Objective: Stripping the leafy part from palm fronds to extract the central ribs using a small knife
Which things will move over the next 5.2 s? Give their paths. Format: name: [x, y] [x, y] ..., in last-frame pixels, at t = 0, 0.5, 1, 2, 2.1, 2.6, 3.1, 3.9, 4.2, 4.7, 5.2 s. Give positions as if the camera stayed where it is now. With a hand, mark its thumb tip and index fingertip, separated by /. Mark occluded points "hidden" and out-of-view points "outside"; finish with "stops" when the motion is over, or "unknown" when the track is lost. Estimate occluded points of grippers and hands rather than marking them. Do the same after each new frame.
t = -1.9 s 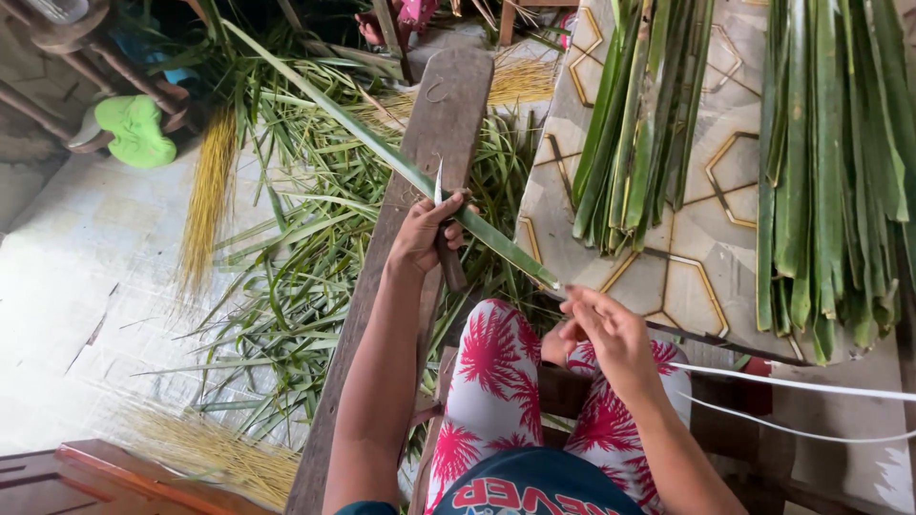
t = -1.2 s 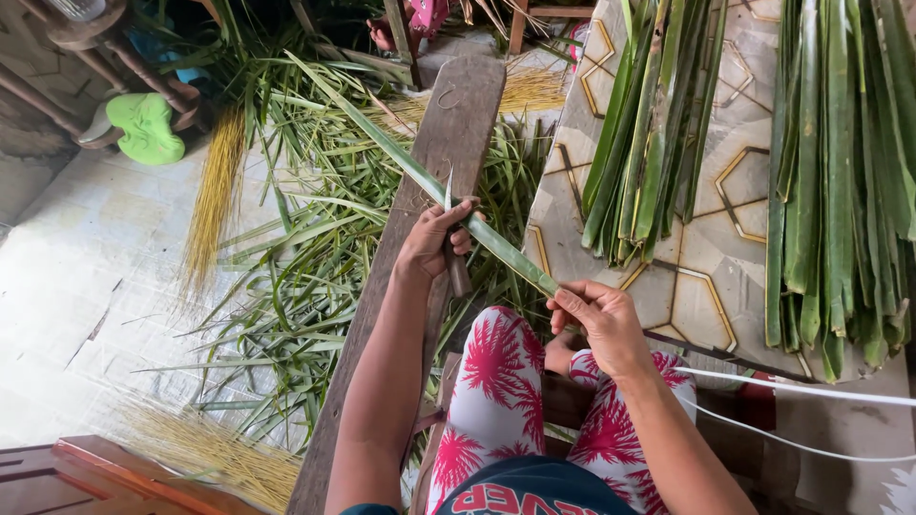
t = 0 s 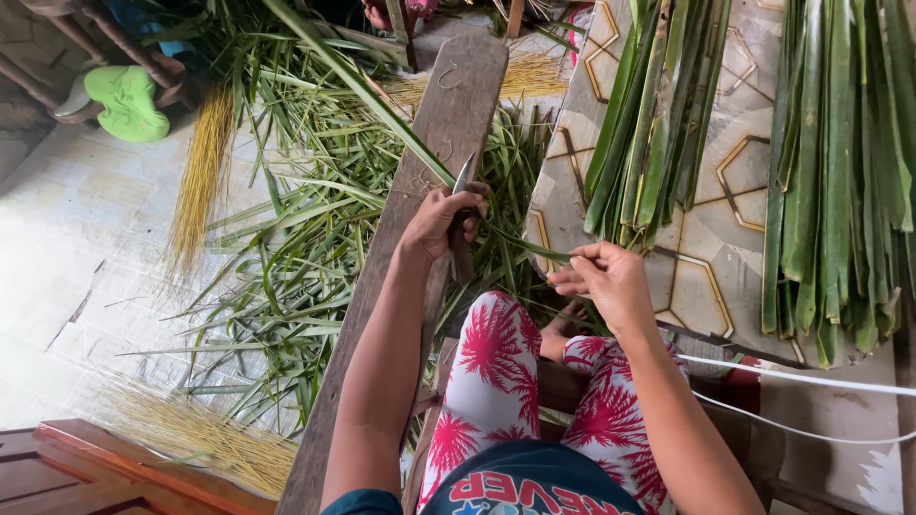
small knife with wooden handle: [457, 219] [461, 220] [478, 247] [515, 325] [514, 325] [513, 325] [512, 327] [474, 278] [463, 252] [473, 257] [477, 261]
long green palm leaflet: [418, 149] [404, 142] [423, 156] [443, 149] [441, 150] [441, 149] [434, 153] [444, 158] [448, 173] [466, 179] [458, 170]
left hand: [479, 195]/[476, 194] [483, 195]/[479, 192] [493, 208]/[487, 209] [527, 292]/[536, 283] [527, 293]/[537, 285] [526, 291]/[537, 283] [525, 292]/[533, 283] [484, 246]/[489, 238] [468, 219]/[475, 211] [484, 226]/[496, 220] [487, 226]/[493, 218]
right hand: [578, 261]/[571, 258] [568, 273]/[562, 261] [576, 261]/[569, 259] [559, 272]/[559, 269] [560, 272]/[560, 268] [558, 272]/[558, 269] [540, 284]/[541, 278] [541, 306]/[538, 302] [541, 322]/[539, 311] [573, 353]/[580, 322] [515, 249]/[521, 237]

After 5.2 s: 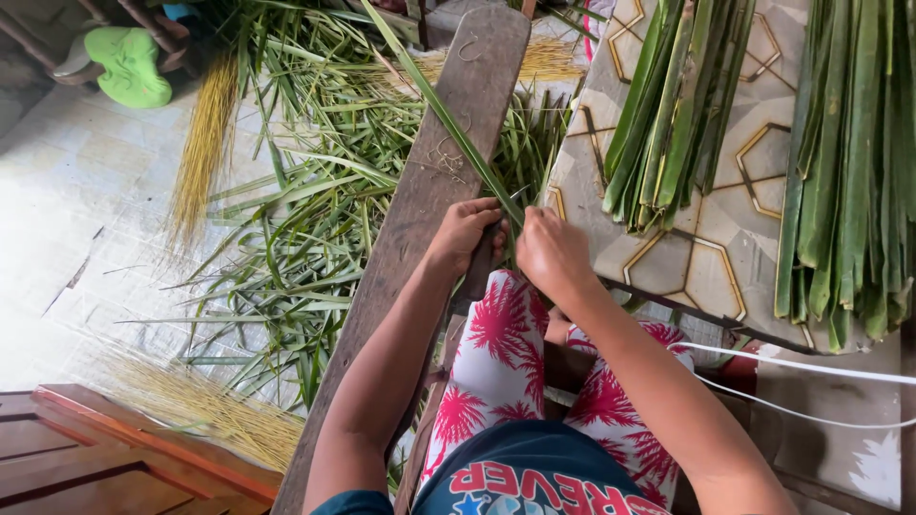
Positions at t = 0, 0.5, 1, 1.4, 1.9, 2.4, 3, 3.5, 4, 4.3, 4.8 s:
small knife with wooden handle: [485, 246] [482, 245] [465, 243] [442, 227] [443, 228] [441, 229] [428, 226] [433, 221] [420, 219] [409, 195] [384, 160]
long green palm leaflet: [469, 150] [460, 144] [456, 145] [441, 167] [456, 192] [472, 219] [490, 255] [494, 257] [491, 257] [491, 255] [502, 245]
left hand: [497, 210]/[504, 202] [497, 213]/[502, 204] [481, 208]/[486, 199] [450, 194]/[458, 187] [448, 195]/[459, 190] [446, 197]/[459, 188] [431, 192]/[442, 188] [434, 188]/[439, 181] [427, 183]/[436, 181] [414, 162]/[422, 163] [391, 127]/[398, 117]
right hand: [526, 235]/[532, 222] [521, 226]/[527, 223] [522, 258]/[527, 254] [536, 305]/[539, 301] [566, 361]/[570, 353] [599, 413]/[601, 407] [635, 454]/[635, 453] [626, 455]/[614, 452] [627, 455]/[611, 451] [636, 467]/[621, 458] [634, 468]/[621, 464]

